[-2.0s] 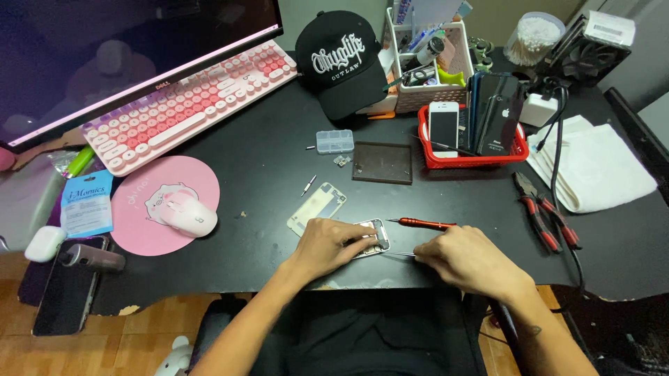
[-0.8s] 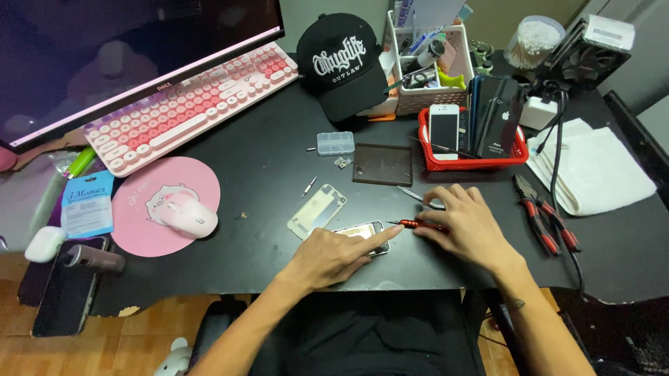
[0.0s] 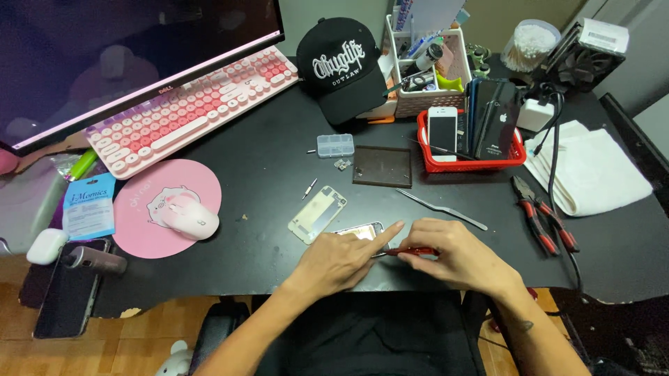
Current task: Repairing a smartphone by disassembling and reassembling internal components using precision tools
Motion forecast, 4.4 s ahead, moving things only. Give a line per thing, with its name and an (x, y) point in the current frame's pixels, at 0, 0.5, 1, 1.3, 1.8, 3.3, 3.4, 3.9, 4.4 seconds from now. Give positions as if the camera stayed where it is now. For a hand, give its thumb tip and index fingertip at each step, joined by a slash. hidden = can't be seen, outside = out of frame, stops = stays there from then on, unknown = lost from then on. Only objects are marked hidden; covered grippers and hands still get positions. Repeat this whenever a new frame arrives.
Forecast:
red precision screwdriver: (414, 251) (406, 225) (399, 221) (399, 221) (397, 221) (396, 222) (397, 222) (395, 226) (394, 228)
left hand: (370, 261)/(399, 225) (369, 258)/(383, 217) (370, 242)/(372, 240) stops
right hand: (399, 257)/(403, 257) (396, 235)/(396, 225) (388, 232)/(386, 216) (389, 228)/(391, 220) (389, 221)/(393, 216) (386, 232)/(385, 217) (386, 231)/(385, 216) (386, 236)/(380, 208) (382, 234)/(386, 228)

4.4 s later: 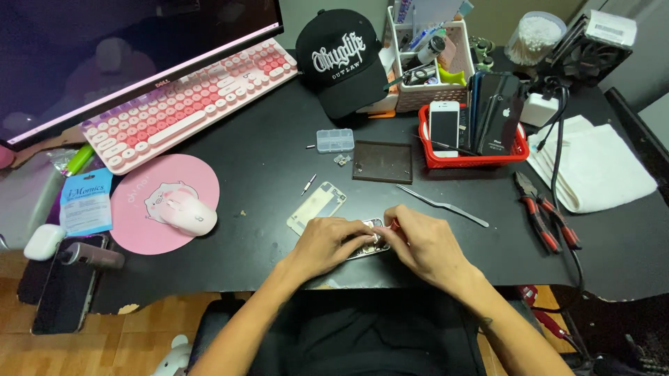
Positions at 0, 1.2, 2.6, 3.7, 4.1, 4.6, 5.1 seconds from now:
red precision screwdriver: (395, 226) (391, 242) (397, 244) (419, 233) (403, 203) (414, 198) (415, 200)
metal tweezers: (444, 206) (444, 206) (444, 206) (444, 206) (444, 206) (432, 200) (445, 204)
right hand: (382, 231)/(387, 225) (381, 246)/(377, 231) (386, 246)/(379, 235) (419, 240)/(411, 237) (407, 210)/(407, 205) (423, 216)/(427, 208) (436, 208)/(437, 204)

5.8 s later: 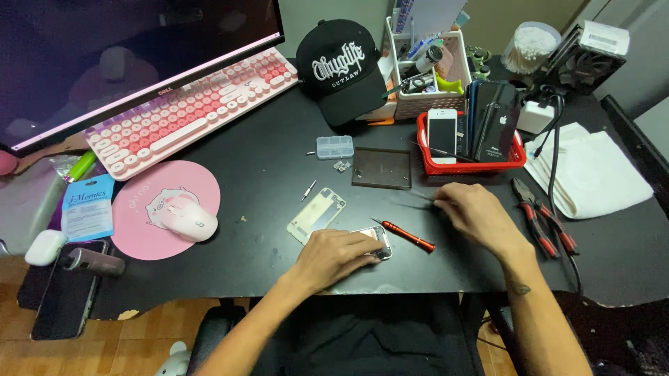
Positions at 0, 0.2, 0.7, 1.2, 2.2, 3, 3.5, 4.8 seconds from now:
red precision screwdriver: (406, 236) (406, 236) (420, 221) (433, 193) (418, 189) stops
metal tweezers: (435, 200) (431, 201) (439, 217) (457, 193) (421, 256) (437, 255) (438, 247) (435, 247)
left hand: (377, 256)/(381, 247) (378, 258)/(375, 253) (374, 257)/(369, 254) (372, 256)/(369, 256) (371, 256)/(379, 255) (377, 244)/(382, 243) stops
right hand: (436, 204)/(434, 203) (433, 215)/(424, 205) (431, 231)/(444, 227) (438, 206)/(444, 211) (417, 257)/(413, 262) (420, 255)/(423, 262) (415, 249)/(418, 255) (419, 252)/(411, 257)

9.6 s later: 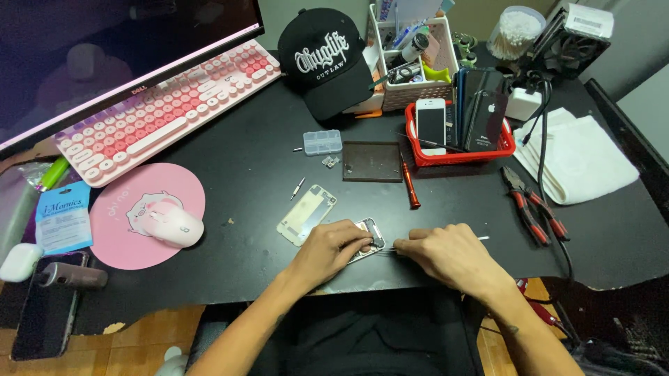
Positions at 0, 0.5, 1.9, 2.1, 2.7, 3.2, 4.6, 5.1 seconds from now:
metal tweezers: (431, 244) (433, 256) (423, 263) (432, 251) (430, 248) (421, 252) (432, 242) (433, 242)
left hand: (370, 240)/(374, 240) (368, 242)/(374, 238) (368, 241)/(373, 238) (367, 241)/(373, 238) (369, 240)/(373, 238) (370, 240)/(374, 239) (372, 244)/(378, 241) (363, 262)/(373, 217)
right hand: (412, 247)/(408, 255) (416, 259)/(402, 249) (417, 266)/(403, 252) (415, 257)/(403, 249) (408, 245)/(407, 254) (404, 250)/(404, 259) (408, 246)/(409, 251) (403, 250)/(403, 245)

